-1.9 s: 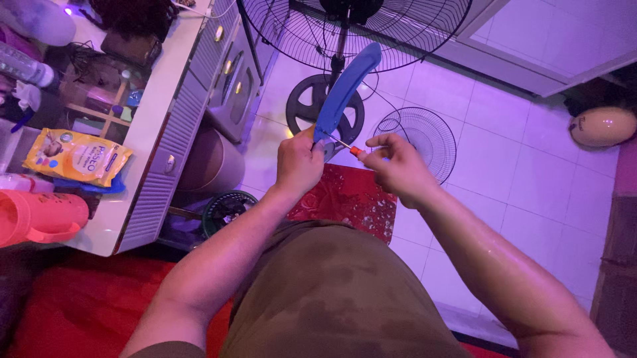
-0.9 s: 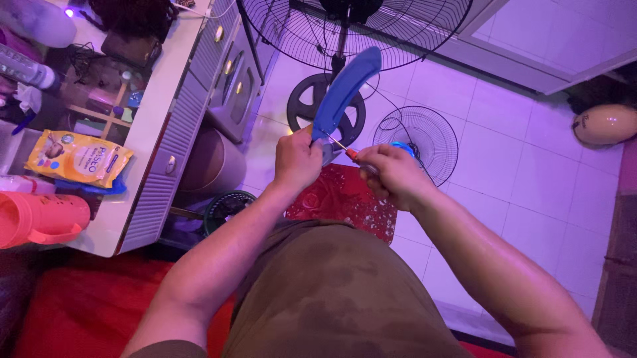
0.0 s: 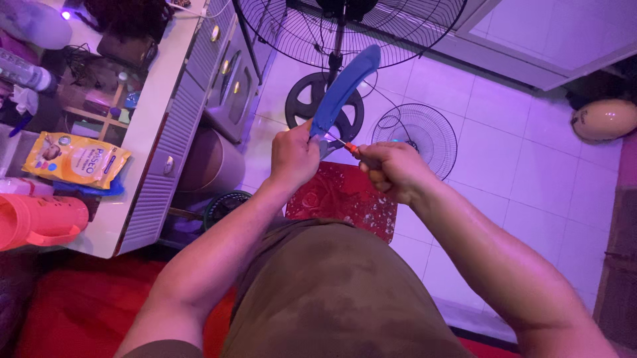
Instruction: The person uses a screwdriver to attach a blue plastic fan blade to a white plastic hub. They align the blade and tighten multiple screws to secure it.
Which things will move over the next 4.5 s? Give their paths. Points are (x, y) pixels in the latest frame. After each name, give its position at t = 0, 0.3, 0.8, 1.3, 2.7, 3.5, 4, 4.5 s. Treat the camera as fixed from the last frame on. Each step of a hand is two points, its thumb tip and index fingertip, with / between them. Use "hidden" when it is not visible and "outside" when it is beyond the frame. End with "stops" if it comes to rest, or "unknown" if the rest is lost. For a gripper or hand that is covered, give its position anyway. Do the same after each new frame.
blue fan blade with white hub: (338, 95) (335, 93) (338, 91) (336, 92) (337, 99) (338, 101) (333, 93) (327, 90)
left hand: (317, 137)/(325, 117) (319, 137)/(320, 133) (318, 138)/(323, 131) (319, 139)/(319, 137) (315, 142)/(322, 131) (314, 142)/(324, 127) (312, 139)/(319, 136) (309, 136)/(309, 144)
right hand: (365, 150)/(364, 158) (360, 162)/(368, 153) (363, 150)/(363, 158) (361, 157)/(366, 151) (358, 150)/(358, 158) (354, 152)/(366, 155) (353, 161)/(362, 146) (352, 163)/(352, 145)

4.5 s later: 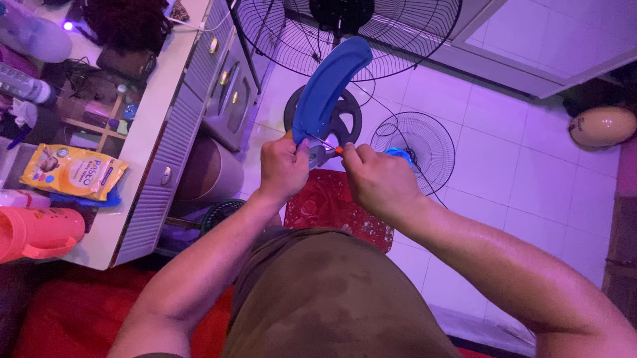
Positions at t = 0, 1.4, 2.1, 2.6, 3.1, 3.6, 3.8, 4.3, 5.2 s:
blue fan blade with white hub: (324, 95) (251, 104) (251, 164) (242, 164) (243, 161) (269, 115) (311, 101) (393, 113) (405, 111)
orange-handled screwdriver: (339, 150) (334, 132) (193, 103) (176, 109) (205, 97) (329, 139) (360, 144) (432, 159) (434, 161)
left hand: (308, 141)/(307, 149) (266, 139)/(270, 130) (265, 185)/(266, 179) (257, 181)/(256, 172) (263, 179)/(268, 178) (293, 152)/(301, 143) (333, 150)/(340, 142) (403, 167)/(405, 153) (407, 165)/(408, 160)
right hand: (350, 167)/(350, 149) (334, 139)/(332, 131) (191, 114)/(191, 105) (179, 110)/(174, 104) (200, 105)/(203, 99) (311, 141)/(312, 138) (343, 145)/(346, 136) (411, 160)/(413, 152) (417, 161)/(420, 154)

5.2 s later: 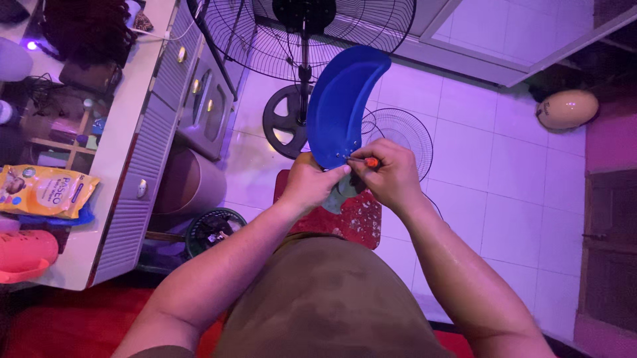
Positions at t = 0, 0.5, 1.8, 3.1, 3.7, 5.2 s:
blue fan blade with white hub: (338, 111) (336, 109) (338, 113) (344, 119) (337, 113) (319, 106)
orange-handled screwdriver: (369, 162) (365, 165) (359, 174) (361, 165) (365, 169) (380, 154)
left hand: (346, 168)/(348, 163) (344, 168)/(346, 162) (347, 169)/(348, 165) (346, 173)/(346, 164) (344, 171)/(347, 163) (334, 162)/(335, 153)
right hand: (353, 163)/(355, 155) (349, 163)/(352, 155) (348, 161)/(354, 157) (352, 166)/(357, 164) (354, 165)/(355, 153) (379, 169)/(377, 145)

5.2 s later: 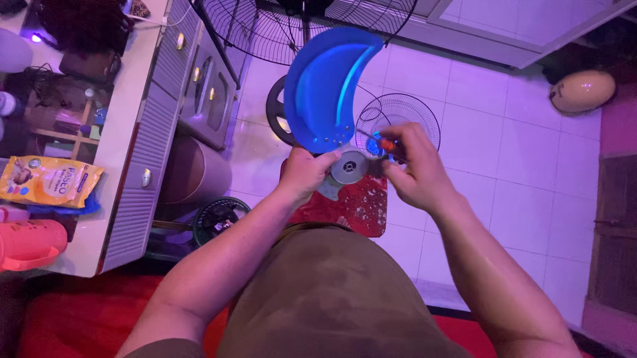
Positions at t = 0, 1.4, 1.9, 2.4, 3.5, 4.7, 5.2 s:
blue fan blade with white hub: (322, 95) (329, 90) (334, 93) (334, 88) (332, 89) (308, 80) (305, 80)
orange-handled screwdriver: (385, 144) (370, 150) (366, 152) (364, 154) (360, 147) (354, 142) (354, 141)
left hand: (338, 153)/(339, 144) (334, 143)/(335, 140) (328, 138)/(329, 135) (328, 137)/(330, 133) (327, 139)/(328, 133) (325, 134)/(327, 129) (321, 131)/(323, 125)
right hand: (385, 159)/(382, 135) (388, 163)/(379, 149) (371, 160)/(376, 156) (368, 170)/(377, 153) (370, 163)/(363, 146) (368, 165)/(369, 151) (366, 155)/(369, 147)

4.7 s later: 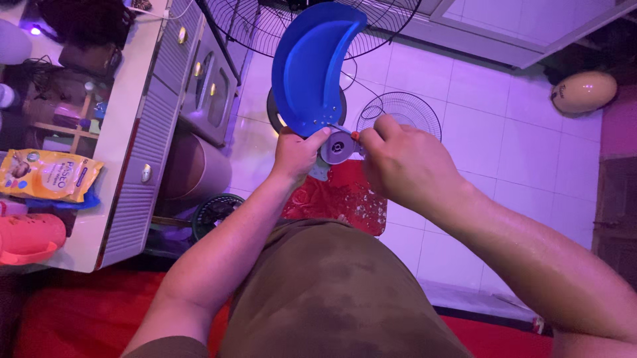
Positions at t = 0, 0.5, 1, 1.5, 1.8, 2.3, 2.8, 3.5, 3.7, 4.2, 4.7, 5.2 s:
blue fan blade with white hub: (311, 75) (308, 74) (315, 75) (318, 72) (330, 82) (316, 81) (319, 81) (332, 80) (338, 85) stops
orange-handled screwdriver: (356, 136) (357, 135) (357, 140) (358, 132) (359, 137) (365, 140) (362, 130) (367, 133) (369, 139) (370, 139) (364, 150) (363, 143)
left hand: (327, 130)/(329, 124) (323, 126)/(325, 121) (322, 127)/(322, 124) (325, 125)/(325, 126) (324, 129)/(325, 124) (328, 137)/(327, 133) (329, 138)/(335, 129) (333, 142)/(337, 136) (331, 142)/(336, 140) (329, 141)/(335, 136) stops
right hand: (370, 159)/(371, 145) (368, 149)/(371, 141) (363, 142)/(372, 150) (372, 149)/(371, 135) (362, 141)/(375, 147) (371, 150)/(381, 141) (387, 155)/(377, 137) (384, 147)/(384, 139) (374, 144)/(384, 141) (377, 155)/(389, 143) (368, 147)/(373, 160) (374, 157)/(380, 146)

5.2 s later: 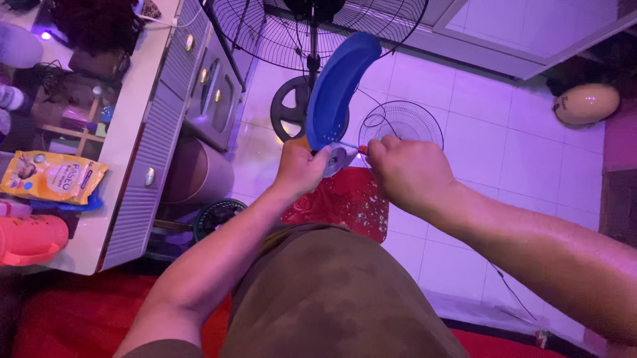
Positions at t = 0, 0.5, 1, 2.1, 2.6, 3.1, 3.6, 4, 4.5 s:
blue fan blade with white hub: (334, 93) (328, 91) (332, 95) (333, 88) (336, 84) (342, 95) (328, 83) (332, 88) (311, 70)
left hand: (328, 150)/(331, 144) (326, 147)/(328, 141) (327, 146)/(330, 140) (323, 144)/(327, 134) (325, 141)/(329, 134) (324, 147)/(328, 141) (325, 142)/(329, 143) (325, 145)/(328, 142) (319, 136)/(323, 134)
right hand: (373, 164)/(379, 153) (373, 159)/(379, 147) (364, 149)/(376, 158) (366, 148)/(373, 163) (373, 162)/(382, 154) (370, 152)/(375, 175) (385, 168)/(373, 140) (365, 153)/(372, 151) (380, 157)/(382, 141)

